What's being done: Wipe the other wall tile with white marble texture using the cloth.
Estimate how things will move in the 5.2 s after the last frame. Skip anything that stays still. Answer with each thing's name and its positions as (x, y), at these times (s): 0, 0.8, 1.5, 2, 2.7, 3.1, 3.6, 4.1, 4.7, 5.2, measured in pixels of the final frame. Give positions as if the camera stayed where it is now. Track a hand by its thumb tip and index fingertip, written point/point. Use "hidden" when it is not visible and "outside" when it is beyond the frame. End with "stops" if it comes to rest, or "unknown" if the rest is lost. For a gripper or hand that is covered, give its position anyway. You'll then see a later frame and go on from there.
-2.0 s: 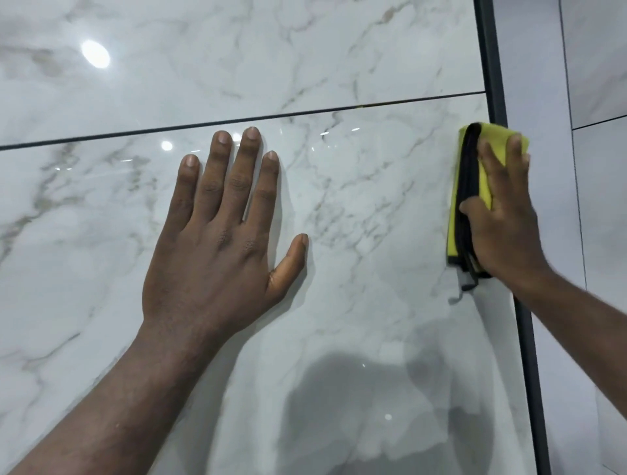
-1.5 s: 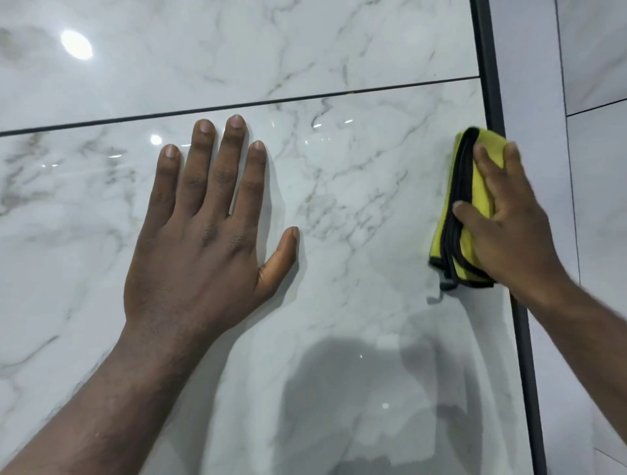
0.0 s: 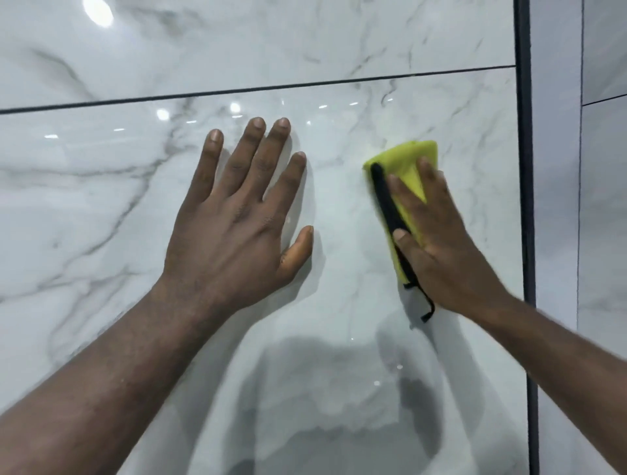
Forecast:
yellow cloth with black trim: (409, 209) (257, 234) (305, 206) (190, 247) (25, 303) outside outside outside outside outside
left hand: (301, 221)/(287, 149) (133, 261)/(83, 167) (136, 260)/(89, 167) outside outside outside outside outside outside outside
right hand: (402, 229)/(397, 174) (248, 275)/(220, 225) (273, 212)/(289, 153) (167, 265)/(165, 197) (6, 324)/(13, 250) outside outside outside outside outside

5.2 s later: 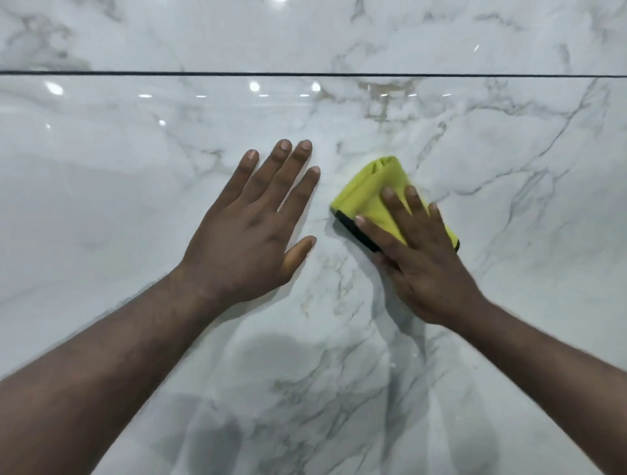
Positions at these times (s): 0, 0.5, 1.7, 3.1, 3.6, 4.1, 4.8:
yellow cloth with black trim: (392, 220) (373, 212) (338, 210) (146, 262) (22, 272) outside outside
left hand: (306, 225)/(303, 159) (210, 242)/(191, 161) (186, 253)/(163, 166) outside outside outside outside
right hand: (379, 248)/(361, 211) (358, 217)/(372, 166) (310, 212)/(335, 158) (140, 270)/(135, 207) (10, 284)/(3, 210) outside outside

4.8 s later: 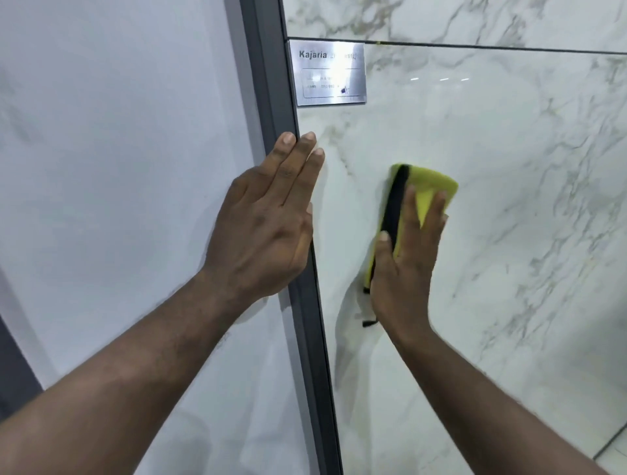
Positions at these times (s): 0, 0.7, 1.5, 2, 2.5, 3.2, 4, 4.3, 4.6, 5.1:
yellow cloth with black trim: (408, 231) (413, 253) (491, 199) (509, 198) (518, 215) (547, 191) (567, 175) (592, 169) (592, 174) (617, 166)
left hand: (294, 198)/(306, 145) (357, 208)/(353, 159) (406, 202)/(401, 151) (430, 205)/(434, 156) (473, 188)/(479, 140) (472, 200)/(478, 155) (487, 201)/(469, 159) (529, 189)/(521, 147) (523, 187)/(516, 147) (536, 180)/(524, 143)
right hand: (389, 234)/(414, 187) (401, 279)/(399, 240) (466, 219)/(480, 177) (482, 217)/(495, 176) (510, 229)/(519, 191) (526, 207)/(540, 168) (548, 192)/(558, 155) (565, 187)/(583, 148) (570, 198)/(584, 159) (591, 176)/(609, 142)

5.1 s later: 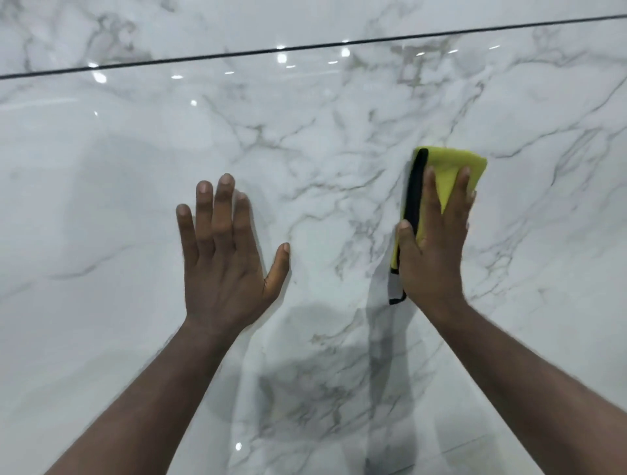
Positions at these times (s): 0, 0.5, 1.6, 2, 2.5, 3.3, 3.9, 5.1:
yellow cloth with black trim: (435, 211) (421, 219) (546, 166) (559, 168) (564, 200) outside outside outside
left hand: (278, 236)/(231, 188) (325, 229)/(306, 174) (417, 201)/(382, 158) (415, 203)/(382, 159) (474, 194)/(481, 135) (580, 162)/(589, 115) (576, 168)/(585, 121) outside
right hand: (402, 223)/(422, 174) (402, 243)/(402, 197) (506, 200)/(521, 148) (526, 195)/(545, 144) (546, 221)/(559, 171) (624, 202)/outside outside outside

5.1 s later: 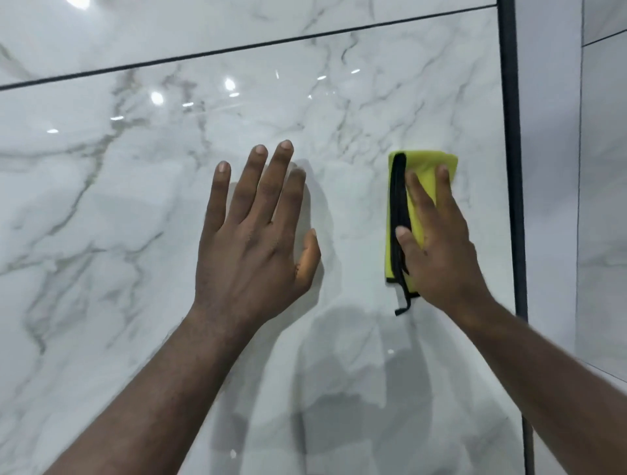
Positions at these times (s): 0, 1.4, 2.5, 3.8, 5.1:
yellow cloth with black trim: (419, 220) (460, 219) (476, 267) (484, 303) (423, 286)
left hand: (301, 224)/(283, 164) (404, 219)/(416, 154) (405, 229)/(410, 161) (409, 228)/(406, 161) (366, 221)/(366, 167)
right hand: (399, 228)/(410, 170) (438, 220)/(457, 178) (453, 284)/(490, 237) (458, 300)/(499, 272) (393, 285)/(432, 247)

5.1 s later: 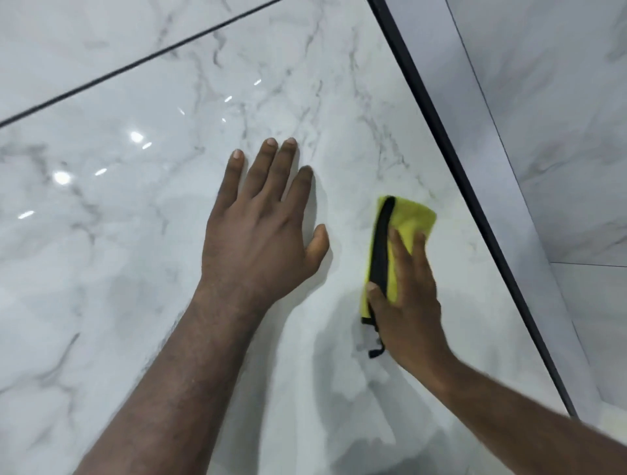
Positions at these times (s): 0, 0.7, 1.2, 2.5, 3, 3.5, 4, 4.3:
yellow cloth with black trim: (396, 261) (368, 297) (347, 313) (363, 264) (374, 350) (175, 394) (190, 331) (173, 347)
left hand: (313, 220)/(290, 166) (195, 342)/(152, 265) (190, 341)/(155, 268) (199, 330)/(159, 268) (197, 331)/(160, 266) outside outside outside
right hand: (368, 272)/(389, 219) (344, 300)/(367, 249) (318, 314)/(333, 257) (342, 283)/(354, 248) (335, 364)/(359, 318) (163, 416)/(156, 363) (156, 339)/(167, 282) (142, 362)/(161, 300)

